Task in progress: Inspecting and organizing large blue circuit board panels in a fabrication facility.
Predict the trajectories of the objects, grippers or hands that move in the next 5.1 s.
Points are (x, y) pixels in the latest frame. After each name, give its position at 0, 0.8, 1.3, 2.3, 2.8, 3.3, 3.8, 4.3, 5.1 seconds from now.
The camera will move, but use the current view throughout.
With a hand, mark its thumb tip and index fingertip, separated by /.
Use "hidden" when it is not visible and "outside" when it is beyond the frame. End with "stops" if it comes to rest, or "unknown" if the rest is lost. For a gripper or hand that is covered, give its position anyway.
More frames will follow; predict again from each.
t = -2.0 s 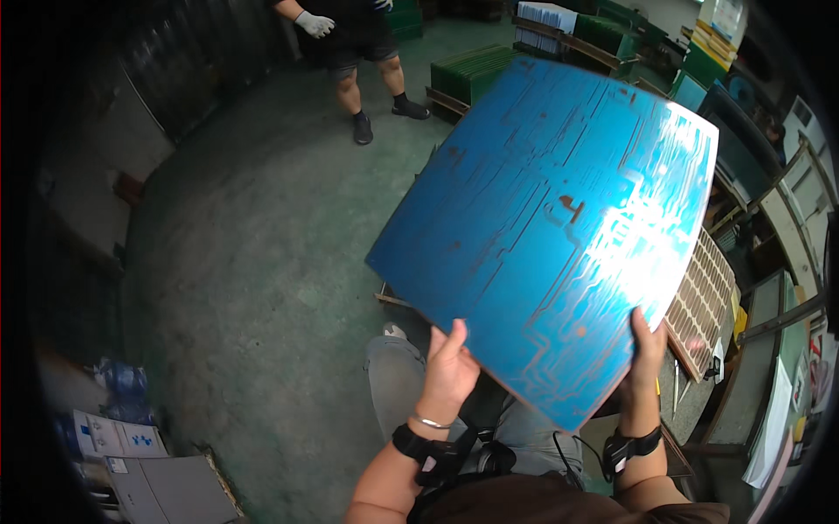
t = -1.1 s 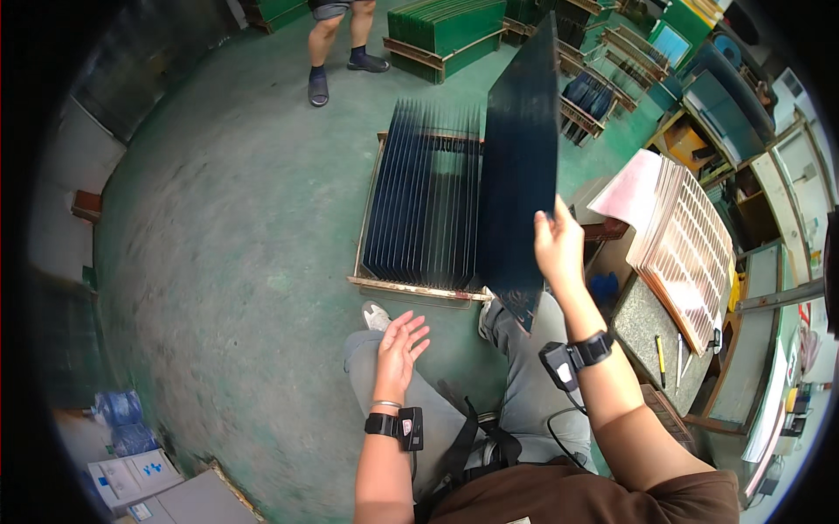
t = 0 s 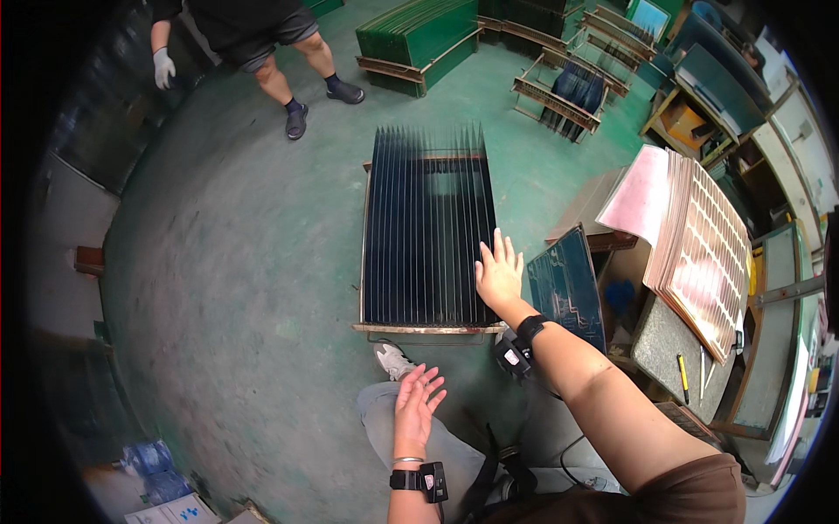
large blue circuit board panel: (489, 223) (590, 213) (570, 282) (557, 329) (561, 338) (488, 344) (479, 380) (492, 386) (499, 367)
left hand: (417, 382)/(422, 368) (423, 375)/(429, 361) (386, 409)/(417, 398) (334, 451)/(371, 437) (328, 457)/(362, 439) (349, 467)/(364, 450) (364, 477)/(375, 464) (377, 482)/(378, 467) (394, 449)/(401, 432)
right hand: (480, 265)/(484, 242) (707, 235)/(691, 239) (725, 329)/(708, 325) (710, 346)/(678, 326) (708, 352)/(672, 336) (600, 383)/(583, 369) (578, 397)/(572, 398) (588, 406)/(581, 398) (583, 408)/(578, 404)

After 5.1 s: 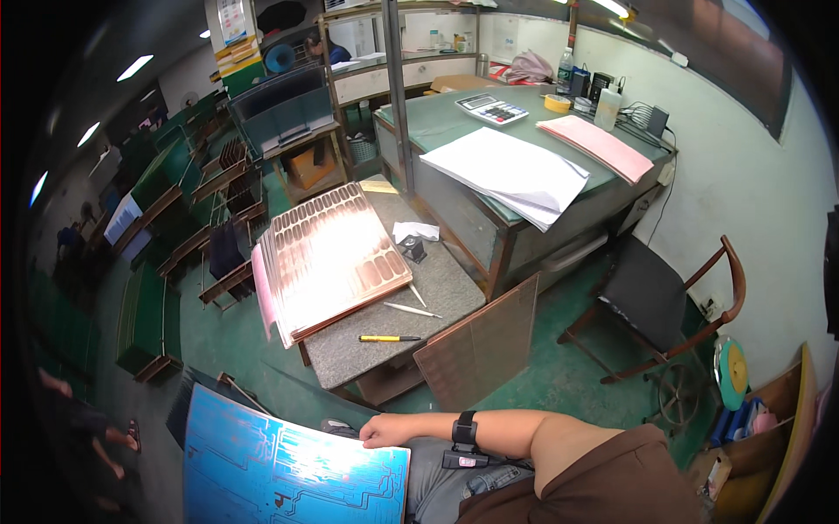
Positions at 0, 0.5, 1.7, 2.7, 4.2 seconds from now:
large blue circuit board panel: (288, 485) (256, 442) (267, 492) (264, 484) (250, 481)
right hand: (365, 445)/(368, 444) (337, 394)/(327, 396) (332, 342)/(320, 344) (364, 314)/(347, 312) (336, 367)/(316, 374)

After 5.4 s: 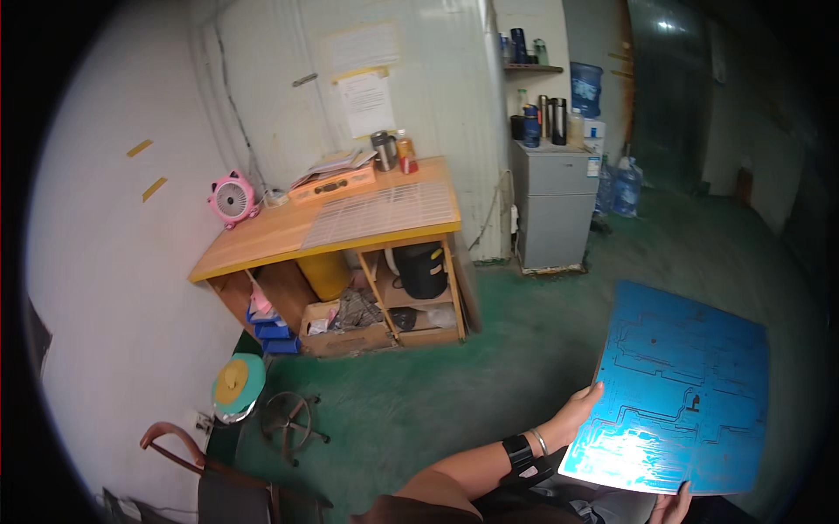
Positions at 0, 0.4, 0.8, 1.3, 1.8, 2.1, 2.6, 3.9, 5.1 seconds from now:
large blue circuit board panel: (682, 396) (627, 384) (596, 408) (599, 389) (611, 391) (668, 385) (714, 353) (721, 273) hidden
left hand: (603, 382)/(618, 387) (550, 389)/(563, 392) (541, 412)/(546, 417) (554, 407)/(552, 420) (566, 396)/(559, 380) (638, 358)/(633, 349) (696, 309)/(691, 300) (710, 241)/(705, 238) (789, 272)/(785, 269)
right hand: (674, 489)/(683, 477) (659, 445)/(652, 438) (636, 443)/(628, 437) (634, 446)/(624, 438) (648, 460)/(637, 459) (665, 497)/(662, 493) outside (624, 514)/(615, 509) (739, 430)/(736, 428)

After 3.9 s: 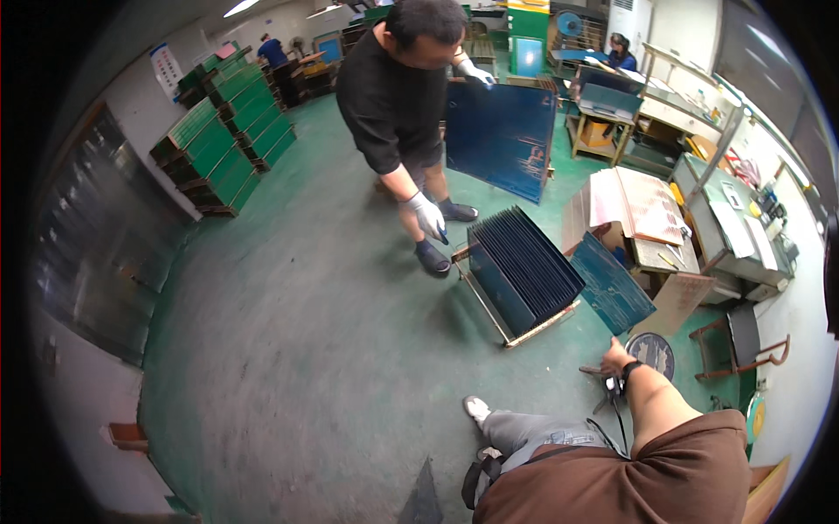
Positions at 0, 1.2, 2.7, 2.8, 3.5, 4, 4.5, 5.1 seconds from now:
large blue circuit board panel: (421, 499) hidden (245, 215) (249, 209) (289, 146) (302, 120) (308, 101) (320, 104)
left hand: outside (264, 389)/(258, 395) (226, 225)/(223, 228) (226, 220)/(228, 225) (244, 157)/(250, 162) (263, 126)/(268, 130) (282, 104)/(290, 108) (294, 106)/(300, 109)
right hand: (599, 350)/(594, 356) (477, 341)/(474, 345) (348, 288)/(352, 290) (347, 286)/(351, 288) (400, 238)/(414, 242) (329, 249)/(337, 252) (310, 260)/(315, 262) (358, 228)/(365, 230)

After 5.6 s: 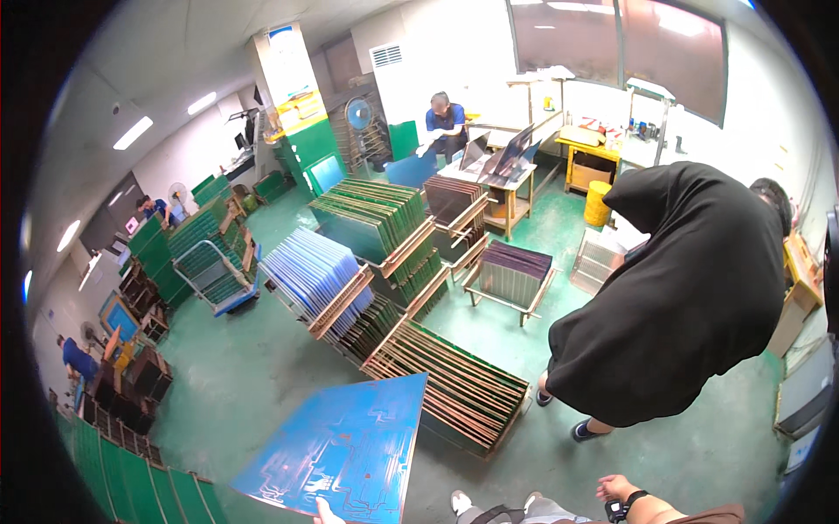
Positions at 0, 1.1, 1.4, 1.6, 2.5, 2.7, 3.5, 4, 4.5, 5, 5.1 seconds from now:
large blue circuit board panel: (345, 448) (406, 393) (391, 407) (390, 409) (360, 398) (367, 399) (361, 391) (364, 394) (360, 392) (393, 373) (407, 369)
left hand: (322, 502)/(334, 502) (361, 421)/(372, 419) (362, 429)/(370, 428) (362, 432)/(369, 433) (308, 467)/(313, 459) (300, 477)/(307, 469) (303, 448)/(313, 440) (314, 438)/(324, 433) (314, 436)/(322, 430) (337, 410)/(346, 408) (353, 402)/(362, 400)
right hand: (604, 485)/(598, 481) (586, 522)/(582, 518) outside outside (538, 450)/(537, 439) (514, 415)/(513, 400) (541, 476)/(538, 472) (573, 519)/(571, 515) (571, 505)/(567, 501) outside outside

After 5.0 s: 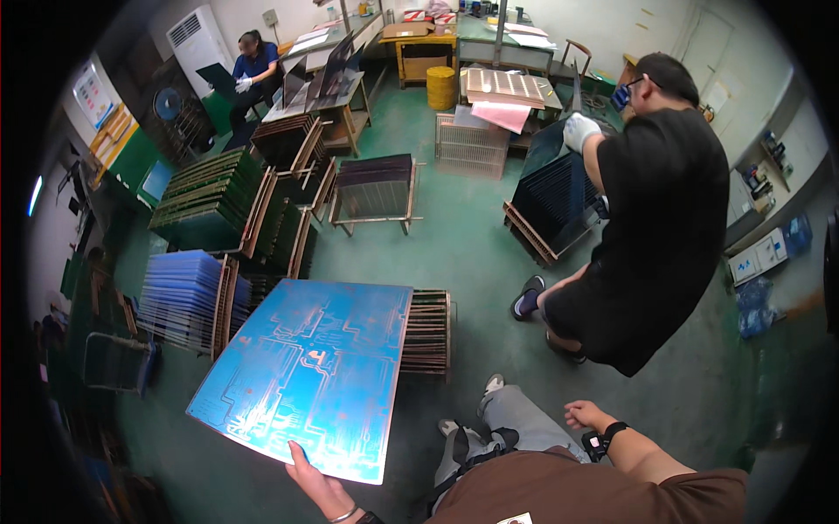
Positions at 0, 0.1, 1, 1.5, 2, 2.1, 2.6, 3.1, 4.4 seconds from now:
large blue circuit board panel: (312, 367) (322, 354) (402, 193) (401, 130) (385, 105) (385, 100) (370, 97) (365, 89) hidden
left hand: (290, 443)/(295, 432) (296, 425)/(303, 414) (380, 218)/(380, 216) (372, 144)/(372, 146) (368, 112)/(373, 119) (367, 106)/(374, 112) (357, 105)/(363, 106) (349, 97)/(355, 96) (336, 142)/(342, 146)
right hand: (570, 410)/(564, 408) (572, 411)/(566, 410) (588, 357)/(583, 358) (557, 214)/(552, 214) (542, 186)/(541, 190) (534, 158)/(532, 161) (480, 129)/(478, 133) (443, 102)/(440, 106) (432, 70)/(430, 73)

